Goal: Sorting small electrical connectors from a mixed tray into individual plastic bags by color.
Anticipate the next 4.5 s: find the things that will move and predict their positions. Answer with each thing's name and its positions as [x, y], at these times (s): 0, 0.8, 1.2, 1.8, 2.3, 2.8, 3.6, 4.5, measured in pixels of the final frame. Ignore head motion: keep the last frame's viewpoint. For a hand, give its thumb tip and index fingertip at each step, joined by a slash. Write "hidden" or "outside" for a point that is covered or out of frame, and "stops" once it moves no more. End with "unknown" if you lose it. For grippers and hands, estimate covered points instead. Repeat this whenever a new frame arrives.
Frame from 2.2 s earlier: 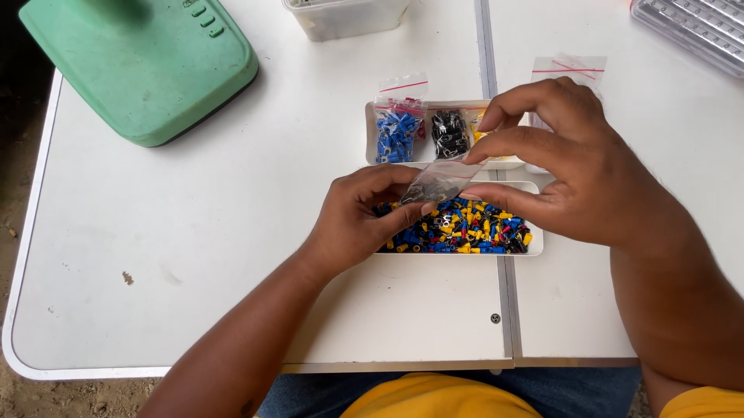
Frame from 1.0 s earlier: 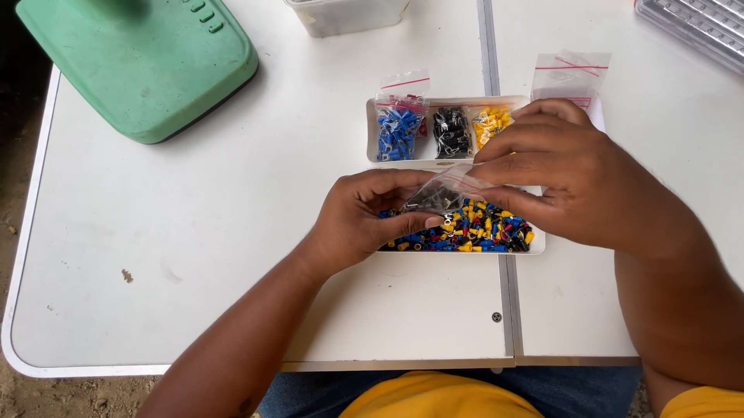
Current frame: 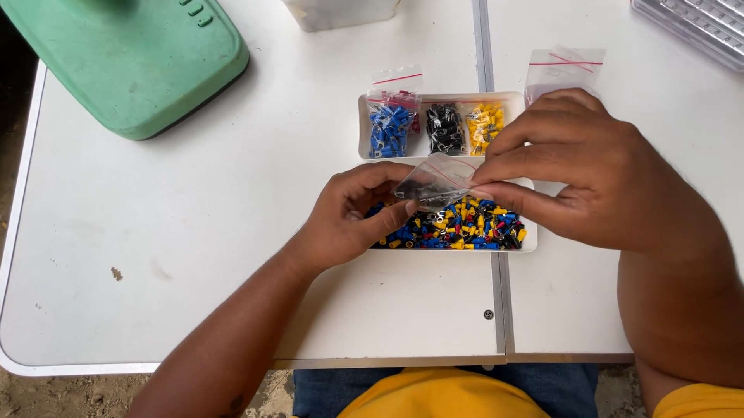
clear zip bag with a few black connectors: [435, 183] [399, 189] [397, 182] [411, 182] [452, 181] [455, 189] [449, 189] [448, 188]
small black connector: hidden hidden hidden [469, 180] [492, 156] [474, 175] hidden hidden
left hand: [413, 206]/[426, 181] [411, 192]/[411, 184] [408, 189]/[397, 178] [425, 194]/[419, 173] [459, 194]/[457, 173] [459, 200]/[462, 180] stops
right hand: [479, 193]/[480, 183] [459, 214]/[456, 204] [428, 220]/[415, 208] [475, 186]/[472, 169] [495, 166]/[494, 143] [484, 179]/[483, 169] [470, 190]/[463, 181] [459, 203]/[459, 193]

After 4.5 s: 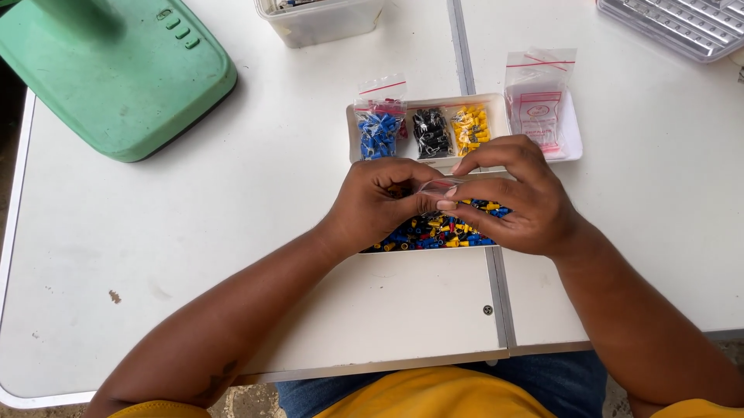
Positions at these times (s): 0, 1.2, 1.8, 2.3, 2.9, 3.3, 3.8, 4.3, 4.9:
clear zip bag with a few black connectors: [438, 190] [451, 176] [431, 166] [450, 177] [452, 200] [450, 192] [448, 178] stops
small black connector: hidden hidden hidden [477, 166] [453, 188] [446, 184] hidden hidden hidden
left hand: [445, 202]/[447, 182] [436, 178]/[437, 164] [429, 170]/[420, 156] [439, 179]/[433, 166] [440, 194]/[441, 184] [447, 197]/[449, 183] [442, 185]/[454, 170] [437, 179]/[449, 167] [442, 185]/[455, 169]
right hand: [450, 204]/[449, 195] [481, 171]/[491, 159] [429, 222]/[429, 215] [479, 188]/[479, 177] [471, 185]/[468, 185] [453, 188]/[451, 183] [456, 192]/[455, 172] [461, 184]/[474, 168] [463, 185]/[477, 173]

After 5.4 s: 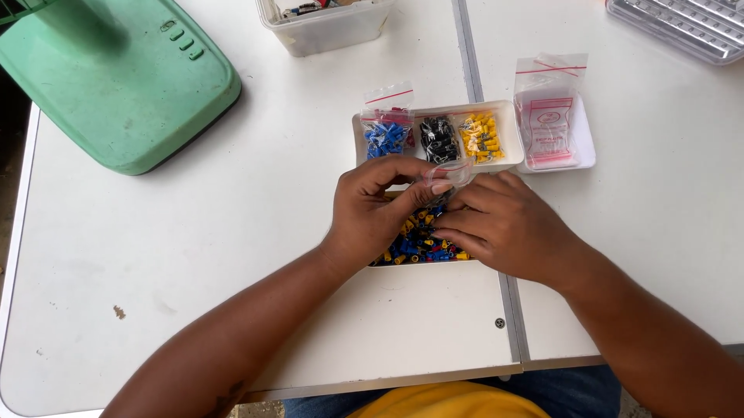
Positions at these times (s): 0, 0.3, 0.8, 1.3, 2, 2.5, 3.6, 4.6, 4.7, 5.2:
clear zip bag with a few black connectors: [448, 182] [448, 186] [446, 180] [468, 185] [459, 198] [450, 196] [460, 207] [461, 197] [462, 197] [467, 201]
small black connector: hidden hidden hidden [493, 177] [467, 187] [450, 188] hidden hidden hidden hidden
left hand: [438, 183]/[440, 168] [441, 185]/[441, 170] [441, 185]/[438, 168] [448, 200]/[444, 183] [454, 206]/[456, 192] [451, 203]/[451, 185] [456, 211]/[472, 187] [450, 196]/[457, 192] [449, 198]/[452, 191] [455, 209]/[449, 195]
right hand: [441, 228]/[439, 221] [434, 232]/[429, 222] [468, 231]/[456, 228] [509, 185]/[505, 174] [472, 190]/[481, 182] [460, 206]/[463, 186] [473, 191]/[478, 193] [474, 198]/[492, 174] [473, 201]/[492, 181] [467, 215]/[483, 209]

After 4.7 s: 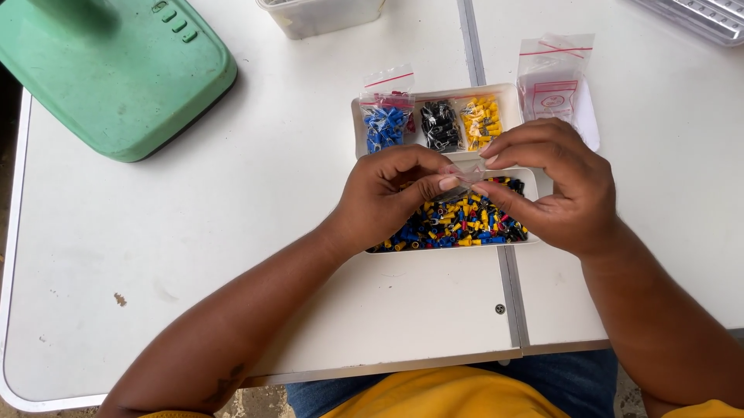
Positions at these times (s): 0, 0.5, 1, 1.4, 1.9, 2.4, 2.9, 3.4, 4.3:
clear zip bag with a few black connectors: [463, 181] [468, 186] [465, 177] [463, 182] [461, 168] [431, 150] [432, 151] [444, 155] [466, 172]
small black connector: hidden hidden hidden hidden hidden hidden hidden [472, 189] [483, 165]
left hand: [450, 182]/[453, 176] [455, 194]/[449, 180] [458, 195]/[461, 150] [461, 197]/[469, 165] [436, 166]/[437, 152] [416, 149]/[415, 136] [423, 145]/[421, 130] [430, 157]/[431, 143] [450, 180]/[450, 164]
right hand: [474, 185]/[494, 165] [467, 200]/[485, 193] [477, 174]/[491, 171] [469, 180]/[485, 177] [501, 164]/[513, 165] [428, 220]/[430, 219] [431, 229]/[431, 220] [480, 198]/[479, 181] [494, 162]/[494, 157]

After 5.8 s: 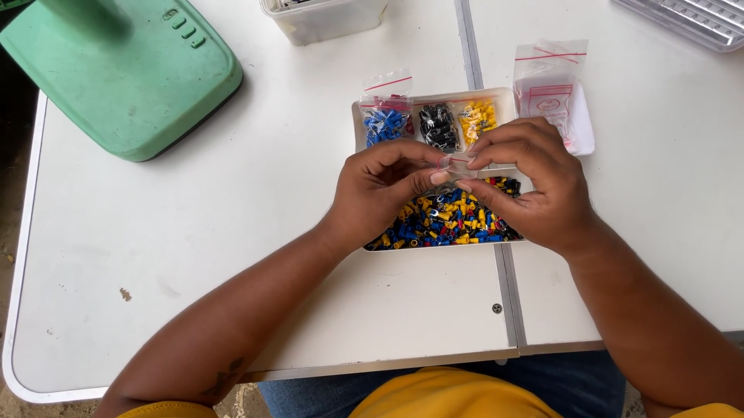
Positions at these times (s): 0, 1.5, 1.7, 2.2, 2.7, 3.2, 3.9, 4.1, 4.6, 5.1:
clear zip bag with a few black connectors: [457, 172] [450, 209] [445, 199] [436, 204] [437, 203] [441, 203] [473, 170] [471, 172] [471, 177] [479, 186]
left hand: [441, 179]/[444, 162] [450, 175]/[452, 170] [445, 170]/[451, 167] [435, 154]/[445, 148] [430, 151]/[445, 149] [431, 154]/[446, 150] [463, 207]/[462, 176] [465, 209]/[465, 175] stops
right hand: [460, 179]/[475, 164] [468, 202]/[461, 207] [458, 204]/[458, 196] [444, 206]/[443, 200] [449, 200]/[444, 193] [456, 198]/[446, 196] [505, 164]/[526, 114] [490, 168]/[508, 144] [484, 181]/[507, 151] [490, 184]/[527, 194]

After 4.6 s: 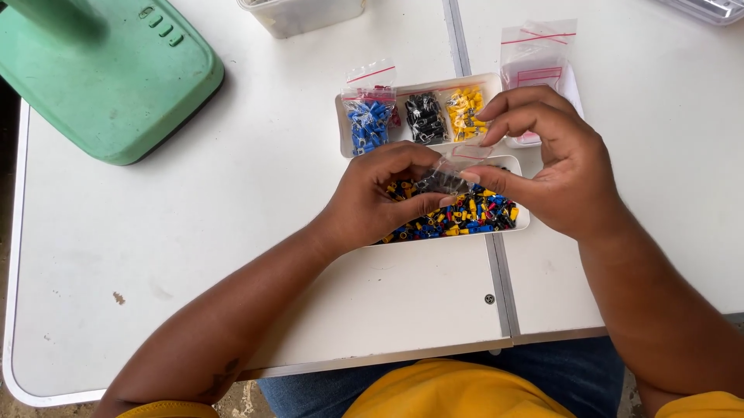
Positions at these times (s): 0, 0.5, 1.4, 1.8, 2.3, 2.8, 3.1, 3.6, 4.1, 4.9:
clear zip bag with a few black connectors: [453, 170] [461, 179] [436, 176] [422, 163] [420, 161] [422, 162] [445, 173] [438, 177] [441, 176] [447, 166]
small black connector: hidden hidden hidden hidden hidden hidden [483, 166] [450, 169] [447, 175] hidden
left hand: [449, 202]/[445, 171] [453, 203]/[448, 170] [442, 193]/[450, 161] [410, 153]/[410, 141] [416, 153]/[405, 140] [422, 156]/[407, 141] [430, 176]/[417, 161] [435, 182]/[423, 169] [431, 179]/[420, 163] [440, 181]/[446, 166]
right hand: [468, 173]/[489, 141] [472, 177]/[510, 186] [450, 180]/[450, 171] [448, 215]/[445, 216] [427, 216]/[427, 208] [433, 228]/[426, 218] [492, 171]/[488, 156] [458, 169]/[451, 156] [456, 187]/[458, 162] [484, 154]/[490, 133]

